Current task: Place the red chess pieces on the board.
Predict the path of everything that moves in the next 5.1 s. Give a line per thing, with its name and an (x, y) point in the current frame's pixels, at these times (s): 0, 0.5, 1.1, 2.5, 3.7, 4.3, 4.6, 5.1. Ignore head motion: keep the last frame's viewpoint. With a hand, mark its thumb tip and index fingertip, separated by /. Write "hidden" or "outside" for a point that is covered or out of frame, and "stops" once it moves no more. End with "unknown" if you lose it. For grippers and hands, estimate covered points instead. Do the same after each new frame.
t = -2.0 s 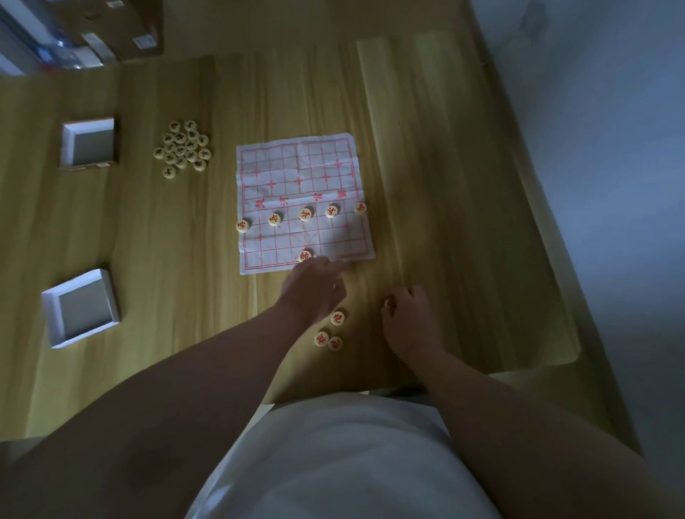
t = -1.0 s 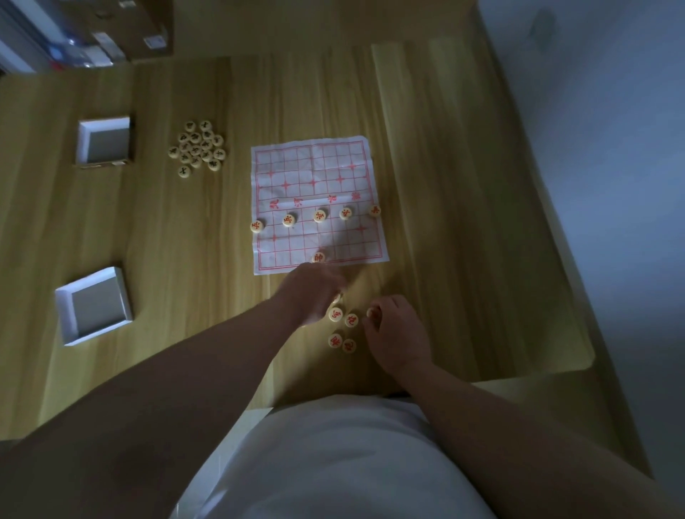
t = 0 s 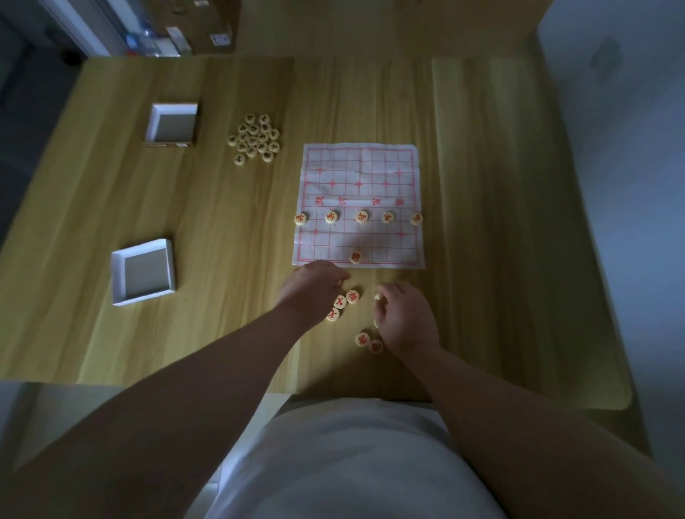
red cannon chess piece: hidden hidden hidden hidden hidden (419, 265) (408, 229) (397, 229)
left hand: (341, 285)/(348, 273) (345, 299)/(357, 297) (328, 282)/(335, 270) (336, 301)/(348, 300) (378, 346)/(376, 345) (314, 246)/(315, 248) (317, 227)/(319, 221) (321, 225)/(321, 221)
right hand: (379, 300)/(378, 289) (379, 329)/(376, 319) (358, 342)/(357, 334) (359, 334)/(356, 324) (411, 315)/(410, 318) (421, 270)/(413, 266) (409, 231)/(405, 219) (407, 230)/(399, 227)

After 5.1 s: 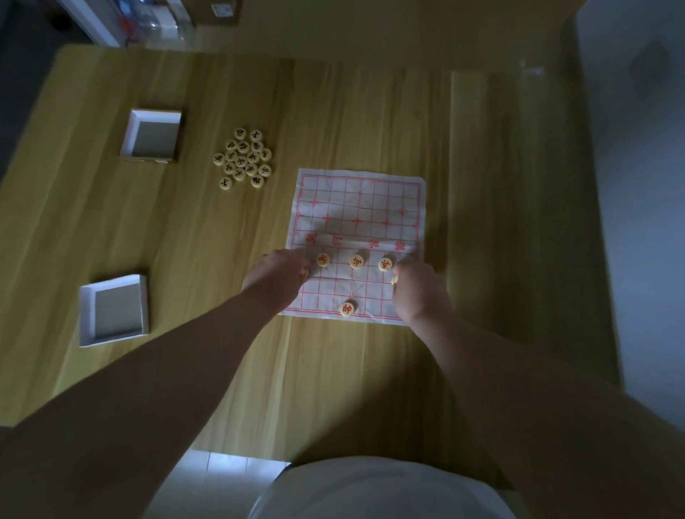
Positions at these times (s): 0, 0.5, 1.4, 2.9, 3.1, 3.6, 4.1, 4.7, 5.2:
red advisor chess piece: hidden hidden (377, 311) (362, 311) stops
left hand: (311, 271)/(311, 264) (283, 265)/(290, 256) (323, 309)/(323, 295) (316, 318)/(311, 304) (314, 313)/(309, 299) (319, 316)/(316, 298) (304, 311)/(305, 300) (300, 311)/(298, 305) (299, 315)/(292, 309)
right hand: (406, 282)/(397, 276) (403, 289)/(400, 275) (386, 320)/(376, 307) (389, 320)/(381, 304) (384, 319)/(377, 304) (402, 323)/(403, 308) (399, 325)/(387, 304) (420, 330)/(412, 309) (413, 332)/(411, 308)

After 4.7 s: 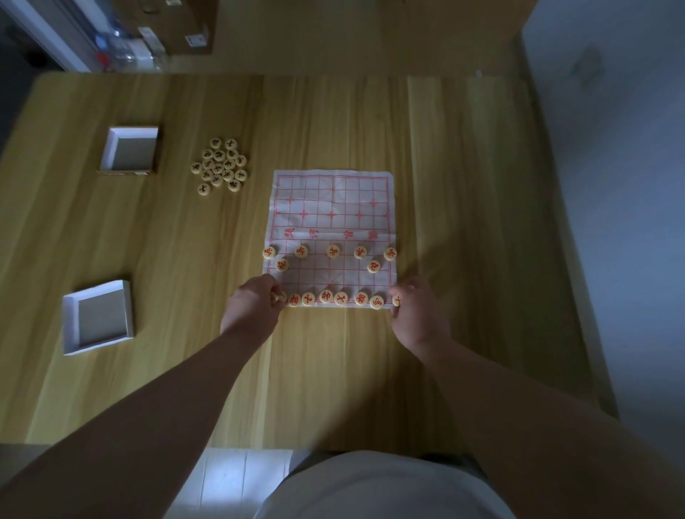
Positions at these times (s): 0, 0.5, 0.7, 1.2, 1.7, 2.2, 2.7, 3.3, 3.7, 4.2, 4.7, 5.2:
left hand: (282, 302)/(280, 296) (281, 305)/(273, 299) (277, 298)/(266, 296) (251, 305)/(256, 290) (267, 302)/(263, 282) (266, 318)/(276, 301) (273, 330)/(281, 302) (273, 320)/(280, 286) (264, 315)/(274, 280) (279, 327)/(285, 297) (270, 321)/(277, 288) (249, 334)/(263, 315)
right hand: (397, 311)/(389, 292) (391, 314)/(388, 292) (391, 314)/(389, 289) (392, 313)/(387, 288) (388, 312)/(387, 292) (383, 333)/(376, 307) (381, 335)/(370, 299) (365, 337)/(358, 301) (349, 328)/(344, 295) (343, 327)/(342, 294) (339, 323)/(337, 286) (336, 338)/(337, 305)

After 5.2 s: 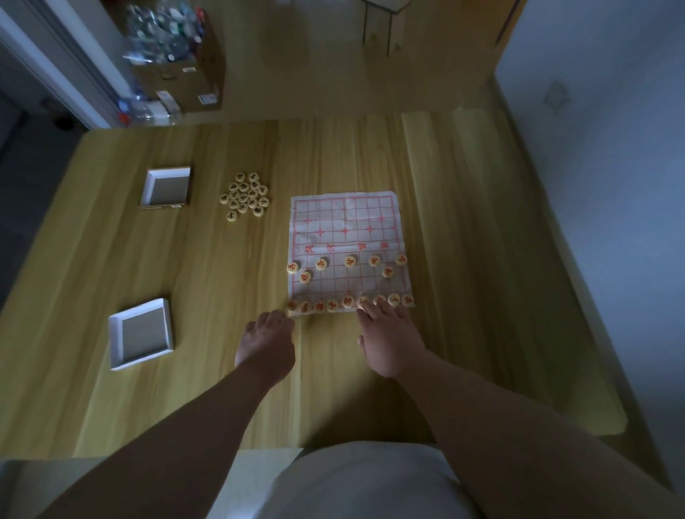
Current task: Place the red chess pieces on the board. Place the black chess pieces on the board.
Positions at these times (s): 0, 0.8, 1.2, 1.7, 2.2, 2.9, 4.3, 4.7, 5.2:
left hand: (281, 338)/(292, 321) (466, 262)/(467, 254) outside outside outside outside outside (248, 86)/(243, 102) (211, 170)/(220, 194)
right hand: (361, 336)/(360, 307) (627, 246)/(607, 245) outside outside outside outside outside (214, 52)/(216, 64) (200, 162)/(203, 185)

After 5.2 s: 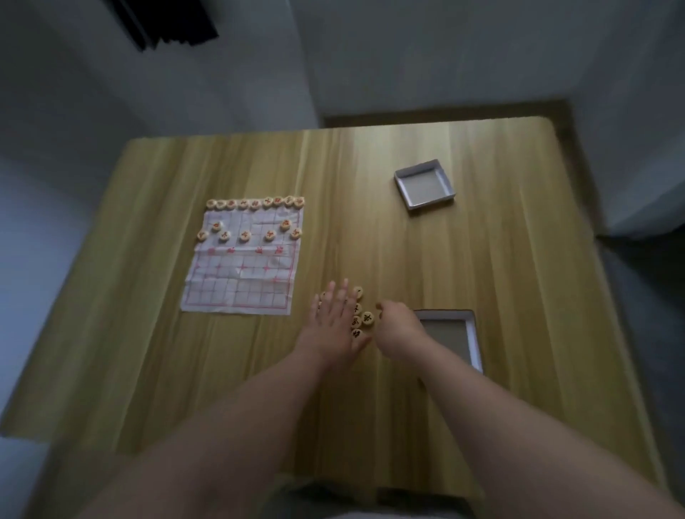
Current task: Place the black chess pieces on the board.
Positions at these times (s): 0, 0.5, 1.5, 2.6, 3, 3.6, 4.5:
pile of black chess pieces: (348, 312) (331, 324) (203, 358) (182, 366) stops
left hand: (369, 327)/(352, 285) (347, 337)/(335, 303) (210, 380)/(211, 337) (175, 361)/(174, 358) (196, 357)/(189, 348) (192, 355)/(189, 349) (169, 380)/(161, 382)
right hand: (378, 328)/(379, 308) (354, 319)/(348, 299) (251, 373)/(246, 343) (236, 379)/(242, 359) (230, 379)/(240, 360) (233, 371)/(237, 363) (220, 345)/(224, 334)

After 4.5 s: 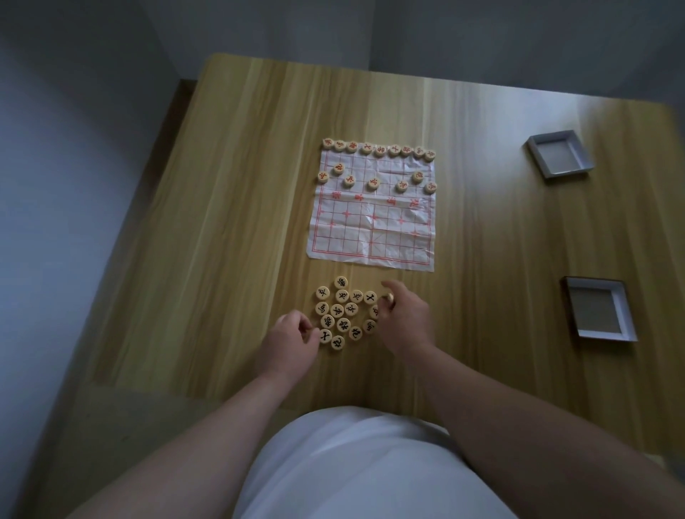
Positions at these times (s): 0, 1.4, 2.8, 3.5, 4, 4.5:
left hand: (316, 328)/(309, 330) (318, 293)/(322, 288) (322, 267)/(329, 261) (303, 289)/(313, 275) (338, 319)/(343, 313) (354, 323)/(345, 316)
right hand: (384, 295)/(380, 283) (351, 299)/(364, 302) (389, 278)/(381, 272) (384, 287)/(370, 283) (355, 298)/(351, 291) (388, 267)/(391, 266)

